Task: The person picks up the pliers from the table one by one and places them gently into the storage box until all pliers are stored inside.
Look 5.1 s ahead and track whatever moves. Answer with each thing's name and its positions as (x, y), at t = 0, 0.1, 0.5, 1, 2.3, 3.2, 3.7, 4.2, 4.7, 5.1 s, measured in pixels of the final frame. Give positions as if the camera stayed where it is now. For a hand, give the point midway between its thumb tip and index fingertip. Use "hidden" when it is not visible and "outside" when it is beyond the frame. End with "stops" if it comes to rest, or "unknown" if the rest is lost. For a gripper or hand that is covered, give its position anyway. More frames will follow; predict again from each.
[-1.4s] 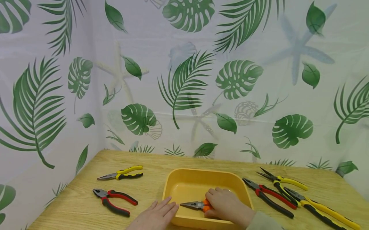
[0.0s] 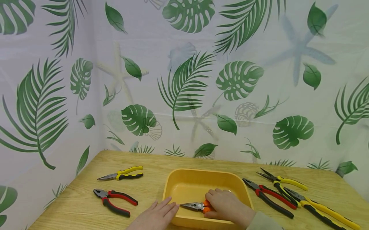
right hand: (211, 203) (211, 203) (211, 203) (210, 202) (215, 193) (220, 191) (221, 191) (223, 191) stops

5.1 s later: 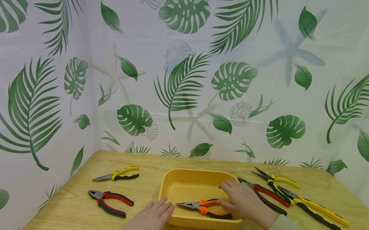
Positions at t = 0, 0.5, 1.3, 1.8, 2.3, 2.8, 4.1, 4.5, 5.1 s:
right hand: (220, 189) (221, 188) (226, 187) (228, 187) (229, 186) (231, 186) (237, 185) (239, 185) (240, 185)

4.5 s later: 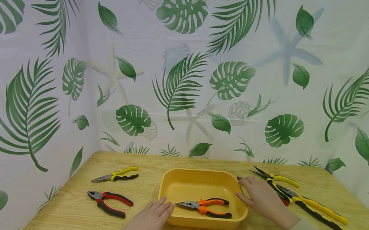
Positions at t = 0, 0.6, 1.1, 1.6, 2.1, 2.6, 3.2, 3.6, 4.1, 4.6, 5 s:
right hand: (238, 184) (239, 184) (239, 183) (240, 181) (242, 179) (243, 179) (243, 178) (244, 179) stops

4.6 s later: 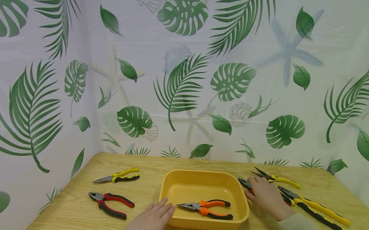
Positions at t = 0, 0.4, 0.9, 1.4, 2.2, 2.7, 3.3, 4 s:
right hand: (246, 181) (247, 182) (249, 184) (251, 186) (254, 185) (255, 188) stops

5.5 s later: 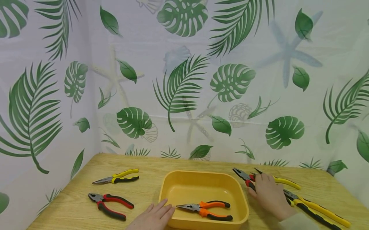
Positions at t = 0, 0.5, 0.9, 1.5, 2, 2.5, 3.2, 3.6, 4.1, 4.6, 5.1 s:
red and black combination pliers: (254, 183) (250, 181) (249, 181) (244, 183) (237, 186) (231, 187) (222, 189) (219, 191) (216, 192) (212, 194) (211, 195)
right hand: (253, 179) (249, 176) (247, 176) (242, 179) (235, 182) (231, 183) (222, 185) (220, 187) (217, 189) (213, 190) (212, 191)

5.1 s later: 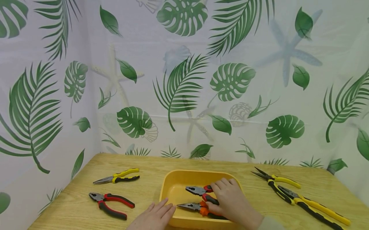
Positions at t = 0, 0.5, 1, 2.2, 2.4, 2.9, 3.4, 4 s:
red and black combination pliers: (212, 194) (211, 196) (210, 199) (209, 204) stops
right hand: (212, 189) (212, 191) (212, 192) (211, 197) stops

